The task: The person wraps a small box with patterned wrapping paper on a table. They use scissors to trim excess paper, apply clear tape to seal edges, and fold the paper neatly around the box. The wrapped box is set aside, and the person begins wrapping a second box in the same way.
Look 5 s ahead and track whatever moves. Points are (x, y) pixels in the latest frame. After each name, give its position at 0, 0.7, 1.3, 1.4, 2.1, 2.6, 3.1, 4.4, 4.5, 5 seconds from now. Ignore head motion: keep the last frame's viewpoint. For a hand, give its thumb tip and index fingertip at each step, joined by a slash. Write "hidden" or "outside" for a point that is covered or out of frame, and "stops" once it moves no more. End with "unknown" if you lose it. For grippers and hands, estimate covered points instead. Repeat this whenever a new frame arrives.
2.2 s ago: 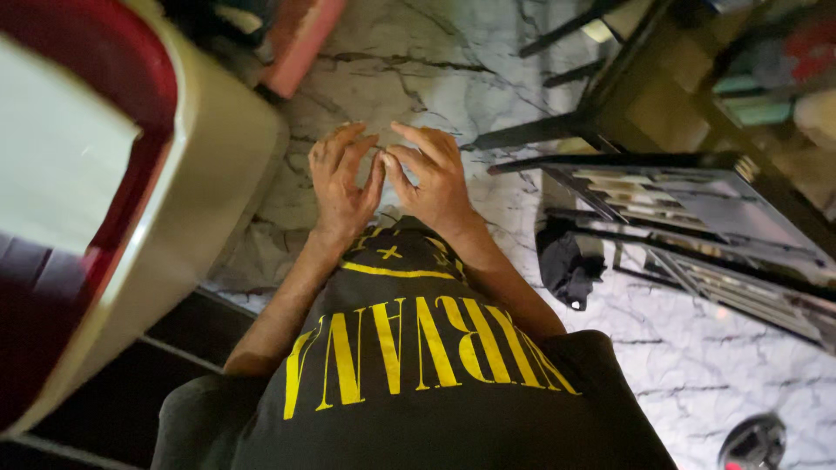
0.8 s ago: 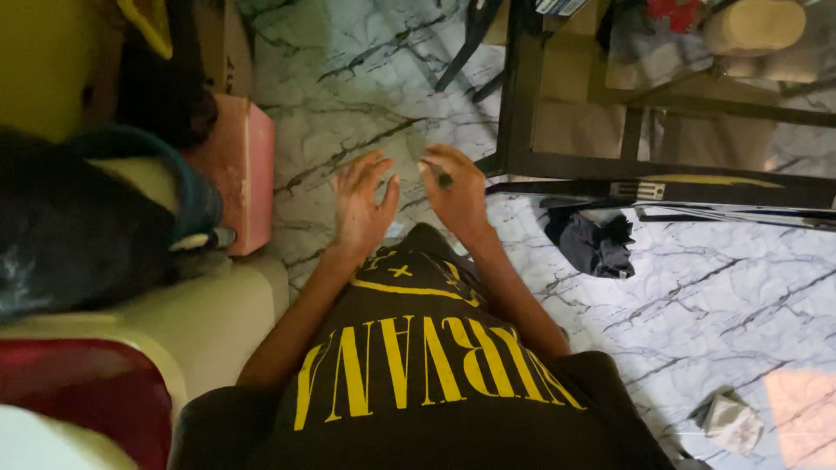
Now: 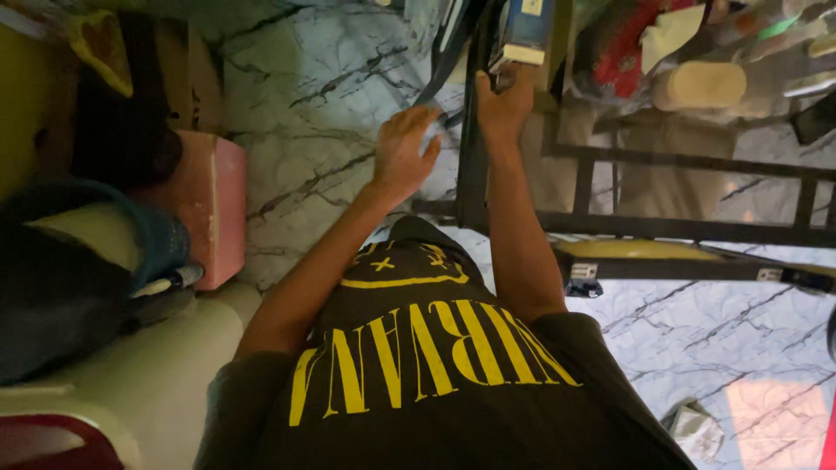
blue and white light bulb box: (525, 29) outside outside outside outside outside outside outside outside outside
left hand: (438, 139)/(436, 108) (458, 105)/(460, 64) (415, 55)/outside (341, 57)/outside outside outside outside outside outside outside
right hand: (481, 74)/(503, 68) (476, 32)/(505, 33) outside outside (42, 337)/outside outside outside outside outside outside

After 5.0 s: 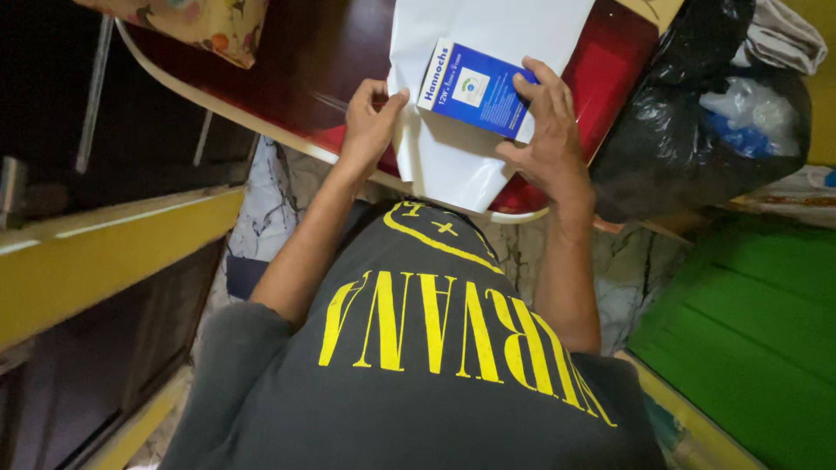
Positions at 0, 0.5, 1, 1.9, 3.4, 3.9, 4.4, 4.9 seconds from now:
blue and white light bulb box: (478, 91) (473, 86) (502, 73) (485, 107) (509, 75) (527, 77) (518, 72) (540, 87)
patterned wrapping paper sheet with white back: (464, 138) (454, 136) (450, 133) (465, 154) (447, 121) (450, 118) stops
left hand: (405, 94)/(396, 93) (392, 90)/(386, 90) (385, 88)/(376, 85) (412, 114)/(423, 91) (391, 145)/(423, 51) (386, 146)/(425, 57) (385, 145)/(425, 59) (378, 115)/(434, 45)
right hand: (504, 145)/(518, 80) (499, 141)/(517, 77) (521, 125)/(546, 58) (504, 165)/(521, 100) (540, 117)/(565, 64) (553, 114)/(585, 64) (542, 112)/(574, 60) (541, 166)/(606, 101)

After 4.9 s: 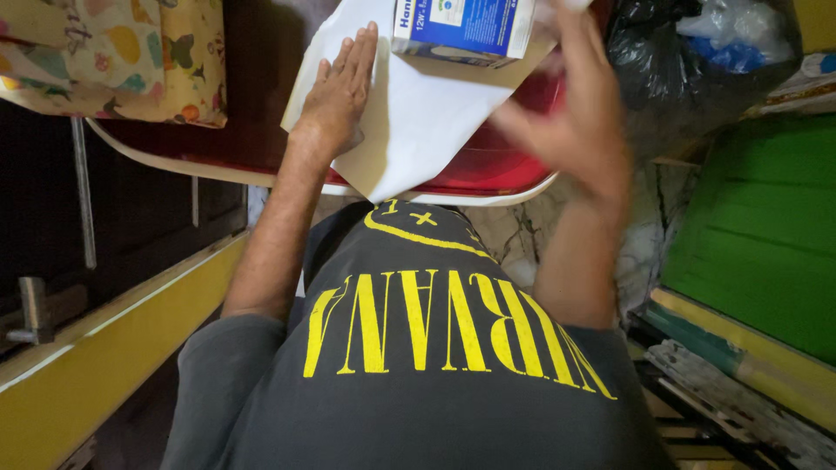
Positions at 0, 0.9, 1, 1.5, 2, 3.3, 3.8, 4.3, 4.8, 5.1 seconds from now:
patterned wrapping paper sheet with white back: (415, 97) (413, 98) (410, 94) (410, 100) (410, 99) (424, 54) (433, 40) (429, 34) (427, 34) (436, 39)
left hand: (340, 115)/(374, 30) (355, 141)/(369, 62) (355, 138)/(364, 86) (363, 191)/(380, 152) (374, 173)/(379, 158) (377, 11)/(372, 17) outside outside (353, 74)/(259, 20) (365, 80)/(340, 52)
right hand: (490, 116)/(533, 27) (463, 176)/(452, 149) (468, 162)/(447, 128) (461, 148)/(461, 123) (474, 160)/(465, 108) (483, 69)/(494, 54) (502, 50)/(516, 57) (504, 48)/(521, 58) (511, 65)/(525, 74) (512, 83)/(551, 45)

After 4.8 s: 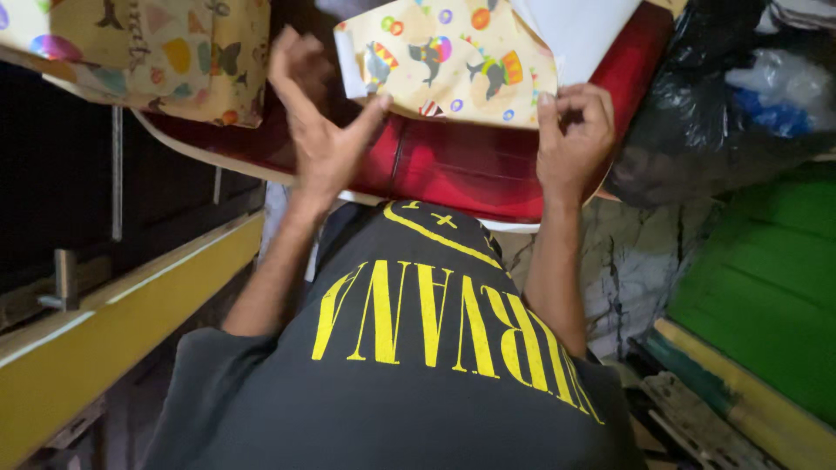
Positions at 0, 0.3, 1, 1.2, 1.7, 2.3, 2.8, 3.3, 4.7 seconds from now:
blue and white light bulb box: hidden hidden hidden (509, 60) (453, 91) (443, 103) hidden hidden hidden
patterned wrapping paper sheet with white back: (464, 59) (472, 65) (484, 67) (509, 104) (500, 113) (496, 117) (482, 112) (487, 108) (525, 70)
left hand: (384, 98)/(297, 39) (395, 98)/(374, 68) (369, 102)/(378, 88) (359, 134)/(391, 131) (399, 135)/(404, 143) (402, 118)/(388, 125) (393, 148)/(383, 117) (380, 104)/(380, 108) (434, 71)/(428, 70)
right hand: (545, 99)/(558, 111) (543, 117)/(589, 84) (532, 132)/(570, 97) (539, 136)/(585, 143) (519, 181)/(551, 150) (513, 187)/(549, 157) (520, 187)/(546, 140) (523, 186)/(549, 141) (538, 168)/(592, 92)

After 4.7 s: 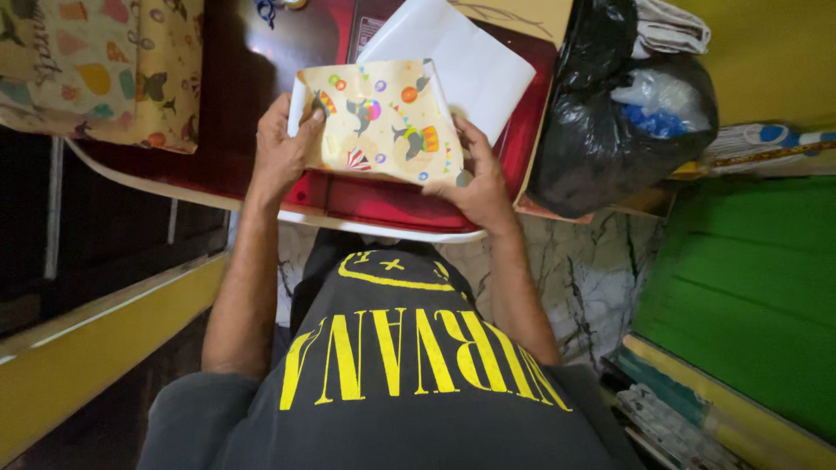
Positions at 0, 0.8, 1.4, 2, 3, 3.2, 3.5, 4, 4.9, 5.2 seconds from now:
patterned wrapping paper sheet with white back: (398, 107) (399, 121) (385, 129) (399, 130) (403, 126) (400, 124) (395, 132) (402, 145) (396, 145) (395, 143)
left hand: (322, 115)/(317, 115) (306, 113)/(286, 103) (403, 194)/(402, 118) (406, 199)/(412, 124) (407, 196)/(418, 134) (409, 194)/(417, 133) (406, 195)/(416, 133) (407, 208)/(401, 157) (394, 183)/(387, 168) (390, 185)/(392, 163)
right hand: (424, 190)/(456, 120) (462, 142)/(459, 142) (450, 136)/(452, 131) (456, 132)/(456, 146) unknown

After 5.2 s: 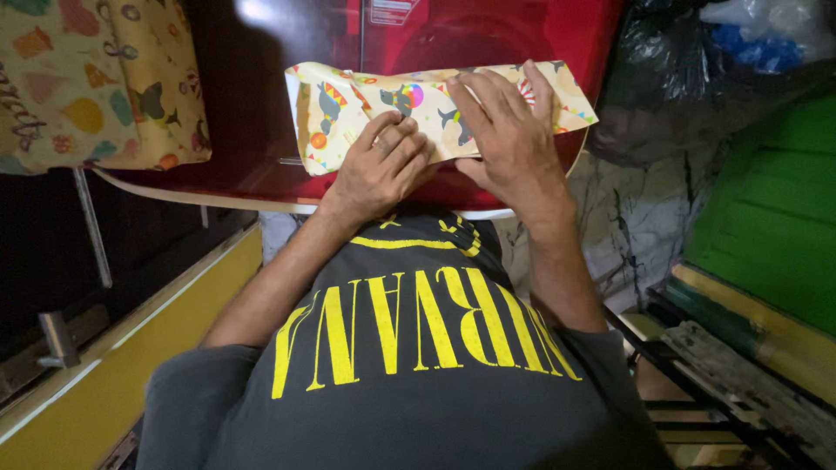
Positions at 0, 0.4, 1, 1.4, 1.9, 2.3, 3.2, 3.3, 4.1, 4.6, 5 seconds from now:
blue and white light bulb box: hidden hidden hidden hidden hidden hidden (416, 77) (416, 80) (434, 126) (439, 134) hidden
patterned wrapping paper sheet with white back: (434, 112) (445, 73) (449, 52) (433, 30) (410, 37) (415, 75) (416, 96) (416, 100) (403, 101) (410, 111) (409, 114)
left hand: (431, 162)/(432, 137) (409, 141)/(422, 109) (437, 124)/(402, 80) (438, 136)/(385, 79) (418, 97)/(378, 67) (397, 137)/(378, 84) (400, 128)/(405, 110) (401, 130)/(405, 116) (413, 159)/(400, 100) (426, 142)/(406, 104) (426, 136)/(406, 113)
right hand: (462, 167)/(454, 84) (470, 128)/(478, 71) (453, 128)/(485, 99) (446, 92)/(512, 51) (447, 121)/(496, 30) (428, 146)/(455, 50) (459, 128)/(502, 78) (448, 135)/(487, 80) (442, 163)/(453, 111) (462, 150)/(470, 103) (456, 135)/(461, 123)

